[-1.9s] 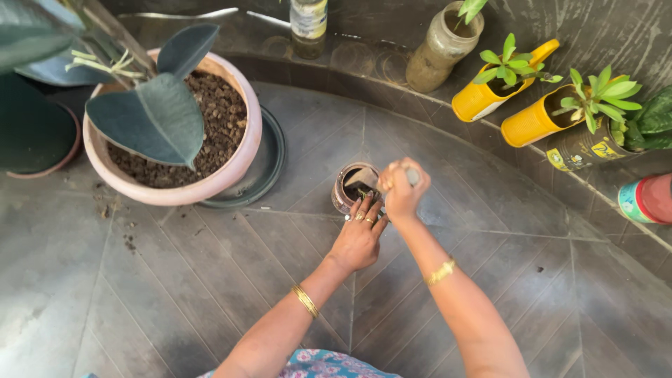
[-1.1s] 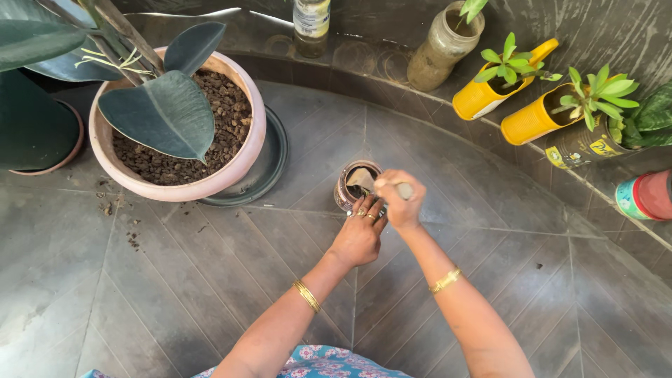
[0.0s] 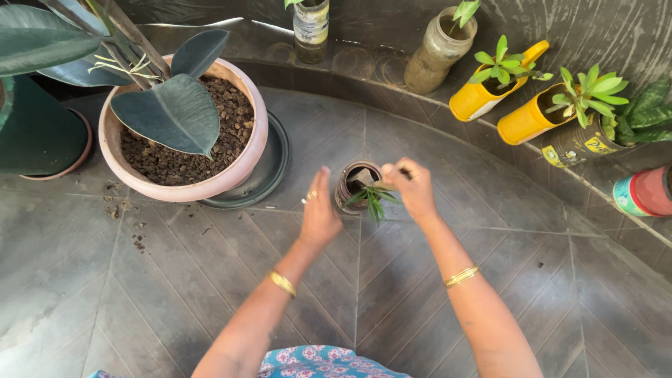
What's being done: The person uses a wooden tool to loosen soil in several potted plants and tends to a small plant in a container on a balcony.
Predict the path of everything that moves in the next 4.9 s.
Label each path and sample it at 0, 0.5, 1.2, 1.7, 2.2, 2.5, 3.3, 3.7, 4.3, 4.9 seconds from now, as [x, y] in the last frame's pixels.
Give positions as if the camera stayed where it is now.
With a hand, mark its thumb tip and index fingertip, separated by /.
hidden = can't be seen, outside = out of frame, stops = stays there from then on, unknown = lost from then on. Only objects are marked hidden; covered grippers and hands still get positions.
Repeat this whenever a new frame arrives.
wooden-handled garden trowel: [384, 184] [387, 179] [383, 193] [385, 190] [409, 190] [428, 187] [416, 204] [394, 198] [406, 206] [418, 204]
left hand: [331, 207]/[328, 170] [365, 204]/[361, 153] [381, 212]/[345, 176] [378, 211]/[341, 176] [376, 217]/[341, 174] [382, 212]/[351, 169] [369, 181]/[364, 175] [367, 181]/[363, 178] [361, 197]/[362, 179] [341, 177]/[344, 165]
right hand: [383, 169]/[386, 176] [385, 181]/[390, 175] [386, 191]/[388, 189] [387, 189]/[391, 185] [436, 178]/[435, 177] [470, 179]/[469, 175] [441, 192]/[441, 189] [397, 195]/[403, 192] [415, 201]/[419, 194] [441, 200]/[443, 193]

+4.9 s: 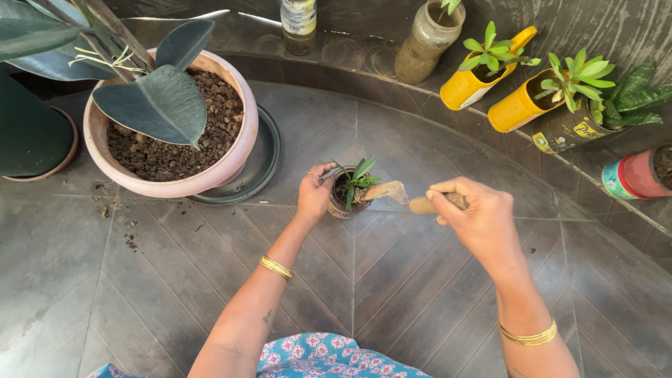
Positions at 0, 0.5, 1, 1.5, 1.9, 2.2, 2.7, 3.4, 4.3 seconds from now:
wooden-handled garden trowel: [410, 201] [433, 192] [439, 190] [297, 158] [243, 148] [248, 149] [254, 152] stops
small purple patterned jar with plant: [350, 193] [352, 192] [345, 193] [345, 193] [345, 193] [345, 193] [345, 193] [350, 196] [379, 189]
left hand: [332, 177]/[335, 165] [332, 193]/[335, 175] [328, 199]/[325, 189] [346, 202]/[354, 189] [314, 204]/[318, 197] [319, 206]/[320, 196] [326, 210]/[322, 199] [337, 209]/[322, 188] [342, 237]/[328, 195]
right hand: [432, 195]/[434, 188] [472, 189]/[474, 181] [487, 188]/[488, 182] [349, 170]/[349, 158] [257, 160]/[261, 148] [284, 178]/[280, 147] [396, 145]/[396, 133] [368, 196]/[365, 188] [402, 191]/[394, 186]

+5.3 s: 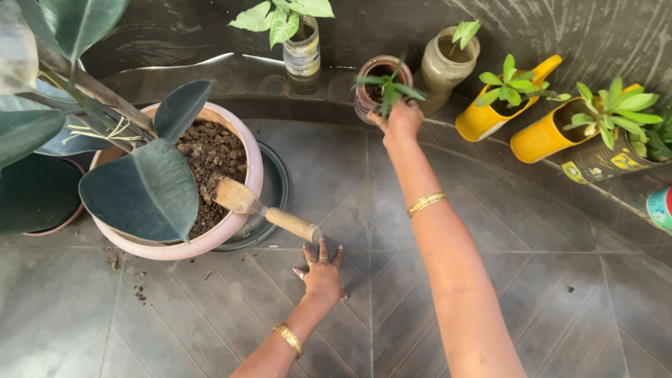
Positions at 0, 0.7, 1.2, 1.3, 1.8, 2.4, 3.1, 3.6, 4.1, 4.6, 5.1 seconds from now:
wooden-handled garden trowel: [262, 211] [262, 211] [262, 211] [262, 211] [262, 211] [262, 211] [262, 211] [262, 211] [262, 211] [262, 211] [281, 206]
murky glass jar with leaf cutting: [445, 68] [443, 72] [440, 87] [444, 93] [446, 99] [449, 78] [434, 86] stops
left hand: [345, 301]/[341, 247] [341, 300]/[338, 247] [341, 300]/[338, 246] [341, 300]/[339, 246] [342, 300]/[340, 246] [342, 299]/[341, 246] [355, 291]/[350, 249] [373, 287]/[374, 280] [379, 299]/[366, 298] [217, 288]/[225, 261] [208, 293]/[203, 240]
right hand: [394, 90]/[394, 87] [430, 81]/[456, 63] [425, 110]/[446, 101] [429, 118]/[449, 111] [430, 125]/[451, 114] [425, 125]/[451, 87] [416, 268]/[406, 238] [413, 283]/[405, 250] [405, 284]/[395, 251] [319, 293]/[305, 262] [302, 223]/[302, 204]

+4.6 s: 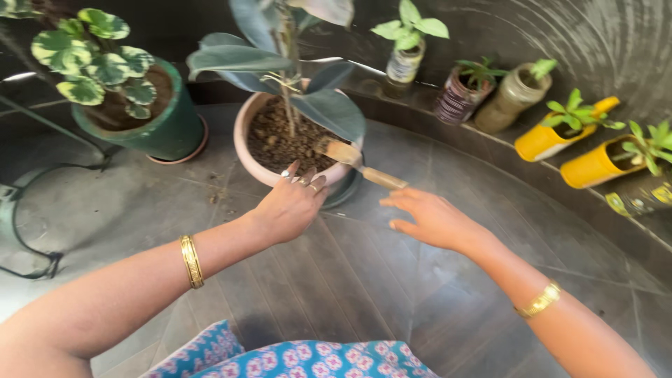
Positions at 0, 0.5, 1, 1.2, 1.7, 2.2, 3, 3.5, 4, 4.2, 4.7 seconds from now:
wooden-handled garden trowel: [360, 167] [363, 165] [368, 176] [374, 180] [399, 187] [363, 173] [405, 198] [401, 139] [402, 146] [395, 158] [357, 147]
left hand: [311, 206]/[321, 188] [288, 224]/[296, 177] [282, 213]/[301, 176] [281, 213]/[300, 175] [283, 214]/[301, 175] [284, 219]/[300, 174] [283, 213]/[301, 174] [283, 212]/[302, 172] [283, 212]/[302, 172] [284, 211]/[303, 172] [280, 199]/[284, 153]
right hand: [394, 227]/[384, 202] [375, 184]/[378, 168] [380, 199]/[376, 181] [386, 205]/[382, 186] [411, 212]/[407, 193] [371, 177]/[365, 177] [418, 203]/[412, 199] [413, 157]/[403, 143] [427, 163]/[413, 146] [417, 174]/[405, 159] [386, 175]/[369, 158]

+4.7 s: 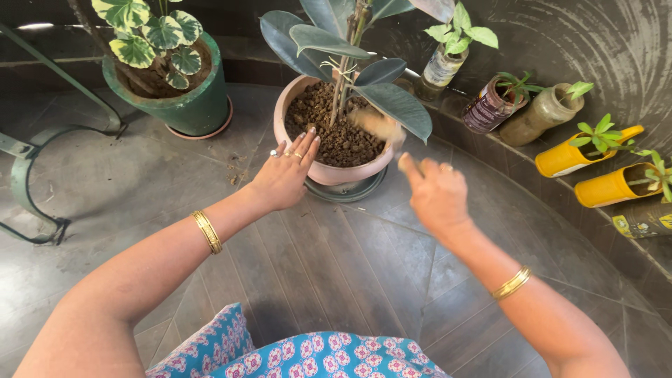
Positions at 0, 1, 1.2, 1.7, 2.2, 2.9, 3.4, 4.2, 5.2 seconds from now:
wooden-handled garden trowel: [395, 146] [383, 151] [387, 146] [412, 154] [383, 150] [395, 148] [396, 187] [398, 172] [398, 174]
left hand: [301, 186]/[314, 139] [287, 194]/[311, 160] stops
right hand: [419, 179]/[405, 158] [400, 156]/[397, 149] [400, 174]/[394, 161] [441, 176]/[420, 162] [395, 173]/[396, 149] [401, 173]/[399, 157] [426, 222]/[410, 193] [408, 203]/[410, 189] [419, 190]/[406, 194]

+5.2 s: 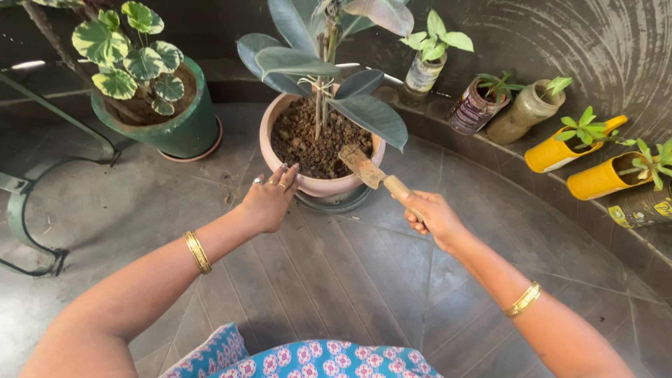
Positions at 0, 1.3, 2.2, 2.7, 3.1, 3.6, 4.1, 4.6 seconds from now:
wooden-handled garden trowel: [384, 180] [391, 200] [396, 203] [391, 213] [388, 202] [298, 182] [180, 109] [184, 147]
left hand: [273, 210]/[297, 174] [273, 213]/[293, 174] [279, 224]/[293, 176] [252, 265]/[266, 212] [260, 267]/[261, 195] [245, 251]/[232, 179] [253, 223]/[251, 203] [238, 255]/[221, 224]
right hand: [406, 193]/[394, 199] [422, 217]/[403, 221] [429, 221]/[409, 222] [422, 226]/[403, 230] [424, 221]/[401, 221] [335, 193]/[319, 199] [215, 123]/[205, 137] [246, 190]/[226, 196]

